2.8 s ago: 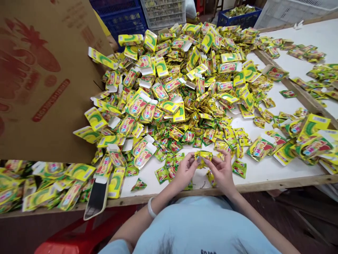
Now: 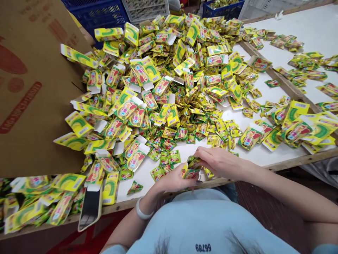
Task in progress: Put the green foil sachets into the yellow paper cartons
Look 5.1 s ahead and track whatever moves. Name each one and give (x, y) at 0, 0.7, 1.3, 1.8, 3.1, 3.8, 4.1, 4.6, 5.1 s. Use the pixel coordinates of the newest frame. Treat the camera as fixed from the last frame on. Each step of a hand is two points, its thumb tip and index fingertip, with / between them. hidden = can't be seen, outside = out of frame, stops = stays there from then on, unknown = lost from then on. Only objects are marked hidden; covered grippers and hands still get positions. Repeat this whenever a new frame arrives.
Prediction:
yellow paper carton: (191, 171) (195, 179) (208, 165) (267, 149) stops
yellow paper carton: (173, 115) (173, 115) (173, 115) (173, 115) (173, 115) (178, 130) (182, 142) (189, 156) (194, 162)
bunch of foil sachets: (193, 162) (202, 165) hidden hidden hidden hidden hidden hidden hidden
bunch of foil sachets: hidden hidden hidden hidden (202, 144) (213, 141) (196, 143) (196, 144) (199, 151)
left hand: (202, 185)/(194, 178) (208, 174)/(206, 182) (218, 174)/(217, 170) (172, 133)/(166, 125) (191, 132)/(191, 132) unknown
right hand: (199, 161)/(196, 163) (207, 168)/(203, 168) (215, 162)/(215, 163) unknown

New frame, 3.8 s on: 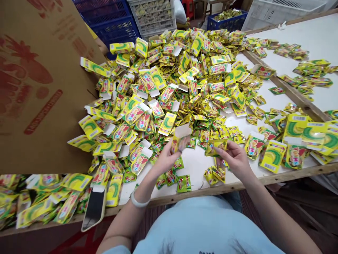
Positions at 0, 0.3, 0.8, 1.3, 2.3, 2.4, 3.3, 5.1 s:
yellow paper carton: (182, 135) (185, 147) (192, 160) (196, 167) (289, 125) (296, 122) hidden hidden
bunch of foil sachets: (216, 147) (199, 148) (199, 149) (201, 157) hidden hidden hidden hidden
bunch of foil sachets: hidden hidden hidden hidden hidden hidden (206, 165) (191, 153)
right hand: (216, 151)/(217, 149) (202, 150)/(202, 146) (202, 154)/(200, 157) (202, 159)/(200, 156) unknown

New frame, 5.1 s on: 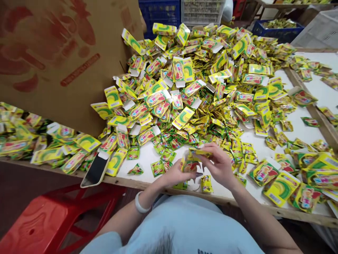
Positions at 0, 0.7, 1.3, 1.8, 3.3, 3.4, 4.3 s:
yellow paper carton: (190, 163) (193, 166) (269, 141) stops
yellow paper carton: hidden hidden hidden hidden (188, 142) (191, 149) (196, 166)
bunch of foil sachets: (201, 153) (197, 167) hidden hidden hidden hidden hidden
bunch of foil sachets: hidden hidden hidden (258, 167) (216, 137) (207, 135) (203, 165)
left hand: (201, 177)/(193, 173) (198, 184)/(203, 167) (208, 168)/(208, 167) (235, 169)/(239, 169) (198, 157)/(199, 157) (200, 159)/(198, 163) (205, 183)/(200, 183)
right hand: (203, 156)/(201, 153) (199, 170)/(198, 172) (248, 168)/(254, 162) (264, 169)/(266, 170) (216, 143)/(219, 138) (207, 140)/(210, 135) (209, 167)/(207, 166)

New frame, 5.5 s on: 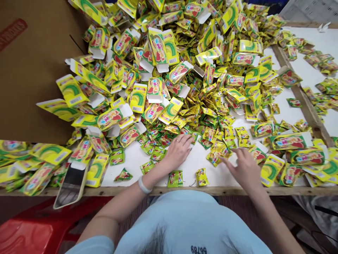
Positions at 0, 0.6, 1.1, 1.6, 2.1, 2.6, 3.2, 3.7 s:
yellow paper carton: (155, 90) (155, 90) (159, 100) (165, 113) (188, 160) (190, 173) (193, 171) (270, 152)
bunch of foil sachets: hidden (199, 147) (211, 145) (220, 155) (200, 150) (198, 161) hidden hidden
left hand: (191, 150)/(195, 142) (191, 142)/(195, 151) (166, 93)/(172, 85) (167, 114)/(163, 106) (201, 175)/(194, 173) (197, 191)/(192, 184) (205, 191)/(202, 176) (162, 157)/(157, 151)
right hand: (225, 157)/(231, 152) (203, 148)/(208, 150) (208, 153)/(209, 148) (218, 154)/(217, 157) (198, 153)/(197, 152) (196, 165)/(198, 161) (202, 174)/(197, 175) (231, 156)/(237, 153)

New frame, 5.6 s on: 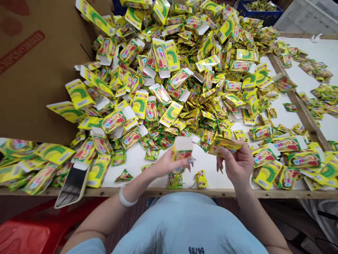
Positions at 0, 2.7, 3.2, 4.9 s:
yellow paper carton: (182, 152) (295, 123) stops
yellow paper carton: (117, 119) (117, 119) (117, 119) (181, 164)
bunch of green foil sachets: hidden hidden (204, 159) (188, 154)
left hand: (191, 154)/(185, 149) (164, 197)/(177, 182) (188, 149)/(191, 147) (196, 176)/(191, 165)
right hand: (221, 151)/(224, 147) (197, 165)/(193, 164) (211, 156)/(211, 157) (193, 158)/(191, 152)

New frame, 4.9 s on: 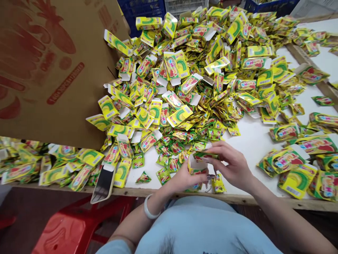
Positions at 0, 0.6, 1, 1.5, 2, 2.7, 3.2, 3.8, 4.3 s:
yellow paper carton: (197, 165) (200, 171) (209, 179) (236, 153) (259, 130) stops
yellow paper carton: hidden hidden hidden hidden hidden hidden hidden (138, 104) (193, 153)
bunch of green foil sachets: (204, 155) (202, 168) hidden hidden hidden hidden hidden hidden hidden
bunch of green foil sachets: hidden hidden hidden hidden (220, 146) (204, 153) (224, 154) (239, 138) (238, 135)
left hand: (213, 177)/(208, 167) (209, 190)/(208, 155) (220, 199)/(210, 158) (195, 154)/(204, 143) (196, 146)/(199, 144) (209, 161)/(196, 155) (177, 144)/(177, 128) (147, 107)/(141, 98) (202, 156)/(201, 151)
right hand: (210, 159)/(207, 154) (209, 171)/(204, 174) (216, 187)/(210, 193) unknown

